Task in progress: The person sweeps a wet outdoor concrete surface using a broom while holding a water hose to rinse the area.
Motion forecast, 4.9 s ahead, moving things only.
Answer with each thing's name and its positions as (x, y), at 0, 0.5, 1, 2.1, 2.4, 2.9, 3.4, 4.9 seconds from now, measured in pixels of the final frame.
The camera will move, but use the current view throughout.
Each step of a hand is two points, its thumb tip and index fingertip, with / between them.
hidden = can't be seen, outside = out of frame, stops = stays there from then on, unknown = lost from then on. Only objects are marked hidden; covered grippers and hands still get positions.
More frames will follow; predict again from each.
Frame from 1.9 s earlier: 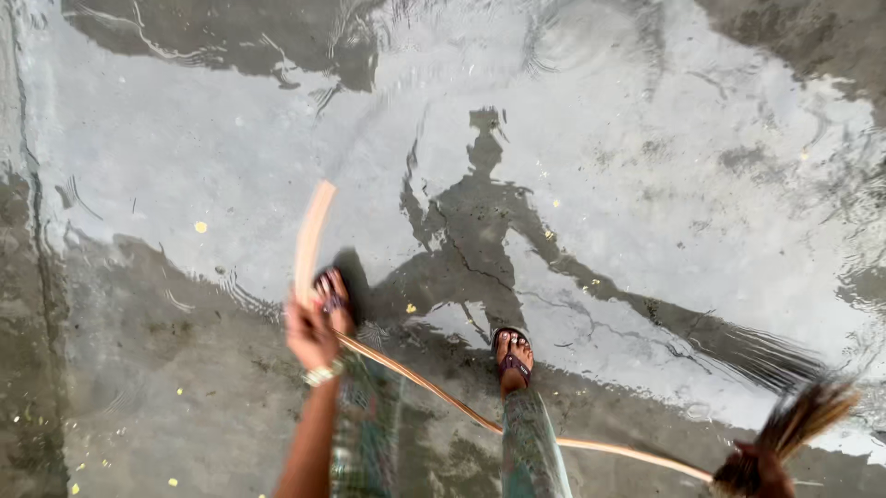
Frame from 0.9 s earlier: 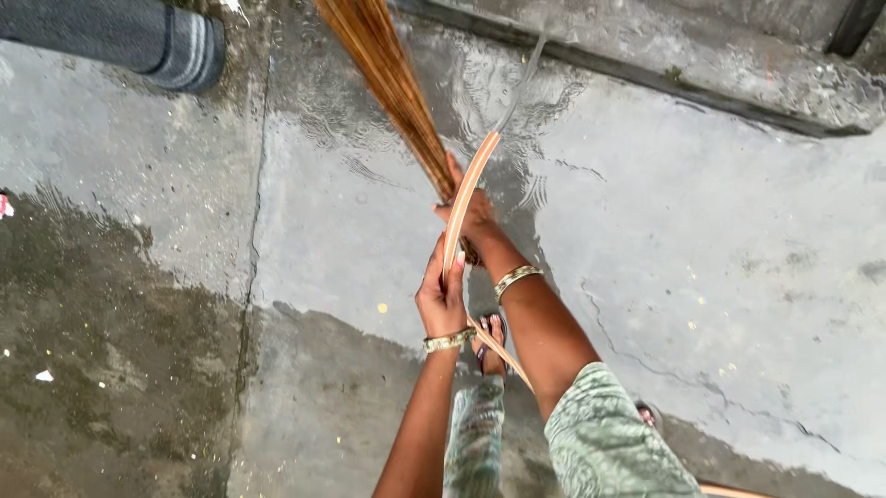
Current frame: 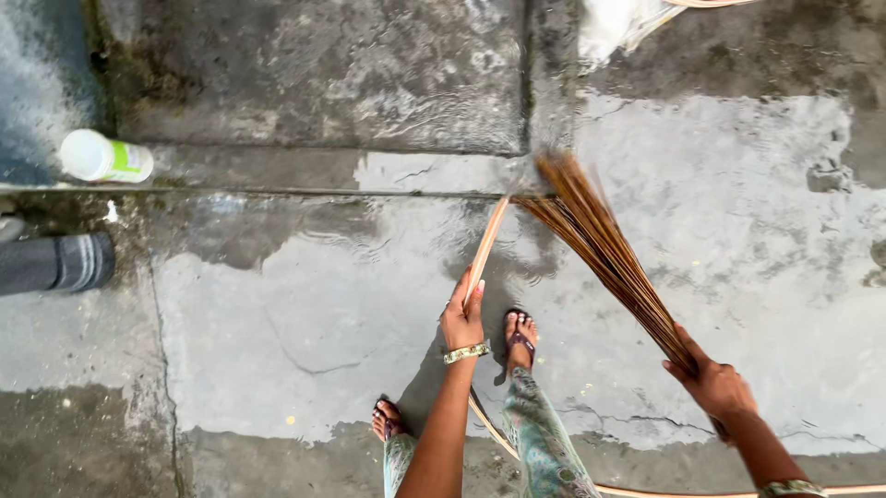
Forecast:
brown stick broom: (620, 270) (744, 248) (669, 221) (245, 345) (378, 289) (344, 396) (415, 307) (202, 312)
orange water hose: (473, 281) (498, 273) (358, 411) (312, 493) (340, 487) outside (325, 488) (189, 365)
left hand: (477, 283)/(466, 266) (505, 278)/(495, 262) (360, 414)/(365, 402) outside/(311, 487) (343, 494)/(337, 482) outside (329, 491)/(324, 484) (187, 367)/(194, 361)
right hand: (663, 363)/(679, 323) (757, 344)/(796, 320) (646, 277)/(675, 255) (287, 357)/(266, 331) (429, 389)/(433, 360) (415, 444)/(407, 417) (436, 398)/(447, 375) (268, 339)/(248, 305)

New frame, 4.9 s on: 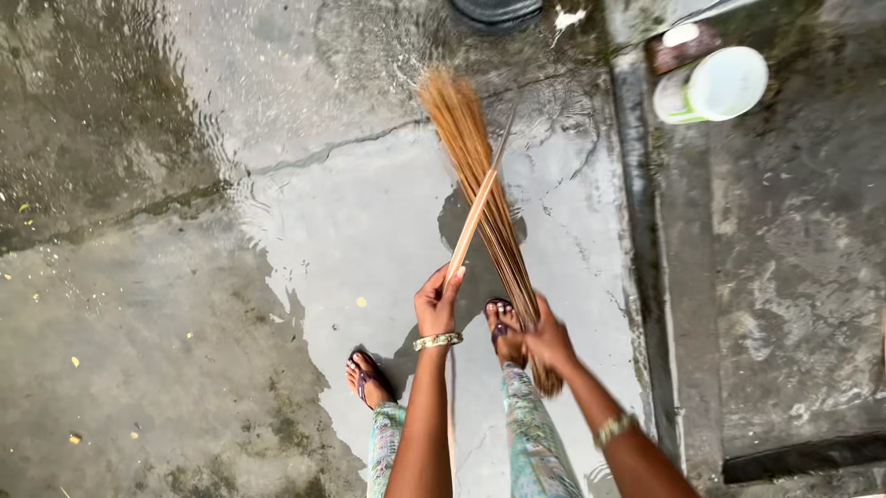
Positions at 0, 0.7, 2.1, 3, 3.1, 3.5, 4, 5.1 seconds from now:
brown stick broom: (491, 214) (620, 159) (610, 140) (564, 155) (607, 149) (561, 153) (576, 311) (524, 171)
orange water hose: (455, 267) (514, 231) (535, 169) (517, 159) (516, 161) (516, 168) (502, 206) (460, 251)
left hand: (460, 275)/(458, 265) (521, 236)/(517, 227) (543, 175)/(540, 174) (526, 169)/(523, 171) (525, 168)/(522, 168) (526, 175)/(520, 173) (524, 97)/(520, 107) (463, 260)/(468, 251)
right hand: (504, 332)/(530, 289) (599, 245)/(617, 212) (588, 210)/(606, 184) (578, 198)/(589, 182) (581, 202)/(594, 188) (562, 206)/(577, 189) (569, 352)/(577, 361) (561, 280)/(579, 220)

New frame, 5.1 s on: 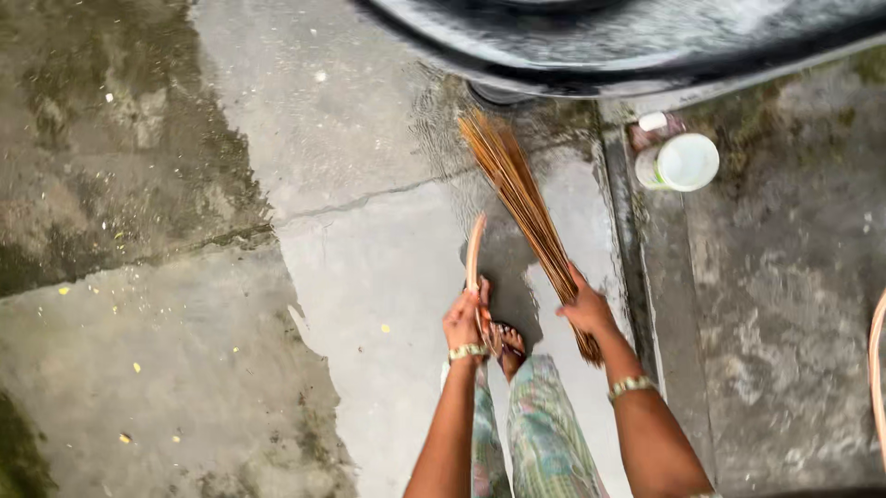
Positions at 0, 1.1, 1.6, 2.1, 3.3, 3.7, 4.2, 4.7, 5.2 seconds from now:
brown stick broom: (529, 221) (459, 336) (381, 406) (347, 272) (272, 225) (259, 269) (366, 412) (321, 160) (346, 288)
orange water hose: (472, 284) (449, 490) outside outside (353, 476) (359, 463) (364, 433) (326, 404) (314, 399)
left hand: (474, 290)/(479, 284) outside/(461, 479) outside outside (354, 473)/(363, 472) (357, 460)/(369, 459) (366, 430)/(376, 439) (324, 395)/(333, 410) (311, 392)/(329, 404)
right hand: (557, 313)/(574, 264) (518, 316)/(500, 326) (462, 396)/(441, 399) (407, 312)/(391, 293) (315, 239)/(298, 240) (311, 302)/(289, 288) (394, 350)/(375, 362) (366, 198)/(372, 170) (346, 327)/(346, 335)

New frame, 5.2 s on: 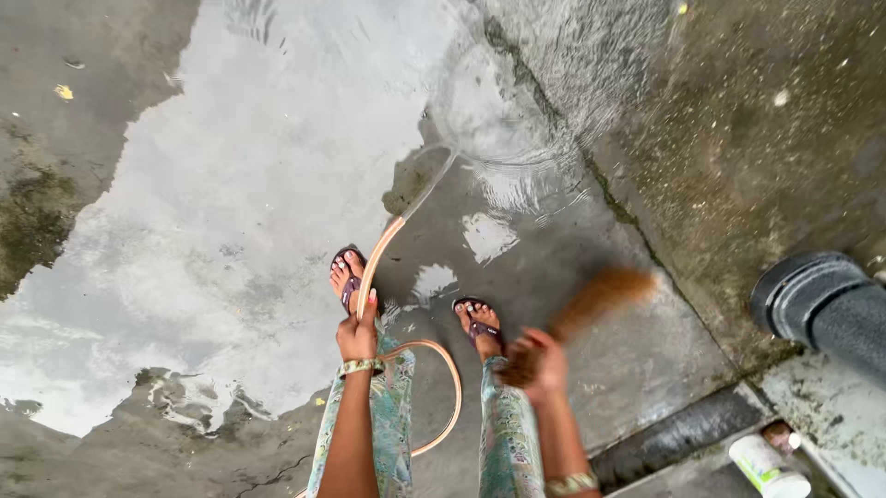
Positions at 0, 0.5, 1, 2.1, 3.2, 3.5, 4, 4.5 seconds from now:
brown stick broom: (579, 315) (507, 163) (237, 37) (474, 9) (146, 368) (120, 227) (487, 9) (260, 7)
orange water hose: (363, 304) (340, 286) (331, 298) (248, 333) (272, 369) (269, 348) (253, 322) (281, 302)
left hand: (371, 297)/(374, 325) (351, 281)/(355, 309) (338, 293)/(347, 317) (252, 328)/(269, 352) (274, 367)/(294, 386) (270, 347)/(288, 367) (254, 326)/(272, 349) (284, 303)/(290, 331)
right hand: (521, 330)/(515, 338) (418, 281)/(456, 258) (222, 86)/(233, 87) (484, 51)/(510, 63) (236, 314)/(220, 334) (204, 213)/(218, 187) outside (284, 87)/(266, 42)

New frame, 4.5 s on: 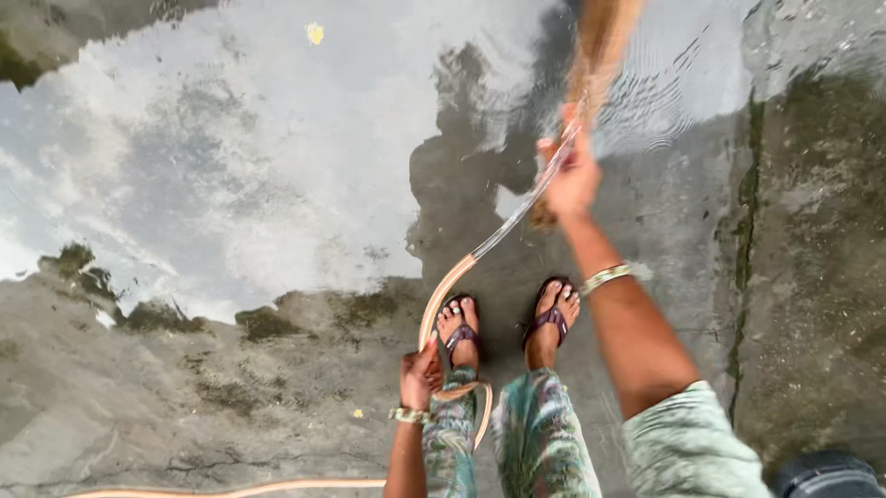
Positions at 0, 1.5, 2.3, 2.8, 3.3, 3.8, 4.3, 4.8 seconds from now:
brown stick broom: (592, 76) (666, 156) outside (351, 75) outside outside outside outside
orange water hose: (424, 339) (451, 199) (385, 177) (341, 203) (371, 186) (343, 186) (306, 146) (307, 104)
left hand: (428, 342)/(424, 374) (470, 199)/(445, 236) (400, 169)/(395, 203) (343, 207)/(344, 251) (374, 184)/(385, 224) (350, 187)/(351, 231) (315, 149)/(318, 189) (317, 108)/(322, 146)
right hand: (553, 149)/(576, 109) (577, 209)/(575, 196) outside (481, 165)/(437, 122) outside (526, 25)/outside outside outside

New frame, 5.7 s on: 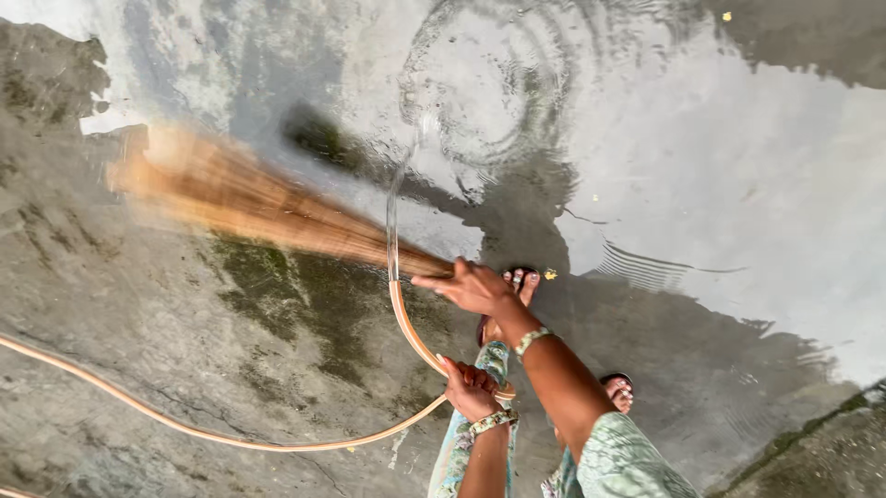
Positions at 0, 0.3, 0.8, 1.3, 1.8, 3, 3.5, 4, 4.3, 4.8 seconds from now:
brown stick broom: (305, 221) (371, 296) (490, 49) outside outside (271, 4) outside outside (833, 42) outside
orange water hose: (432, 360) (420, 357) (448, 331) (492, 308) (532, 302) (371, 208) (438, 197) (572, 283) (670, 278) (799, 272)
left hand: (437, 358)/(465, 381) (427, 355)/(457, 380) (455, 326)/(476, 358) (497, 306)/(500, 343) (538, 302)/(541, 327) (374, 220)/(383, 236) (443, 204)/(450, 223) (582, 291)/(580, 303) (681, 285)/(661, 304) (820, 276)/(776, 299)
right hand: (447, 288)/(420, 281) (421, 282)/(407, 281) (527, 142)/(527, 117) (830, 311)/(874, 297) (773, 375)/(855, 397) (392, 74)/(367, 67) (831, 85)/(857, 50) (775, 233)/(781, 193) (859, 237)/(821, 202) outside

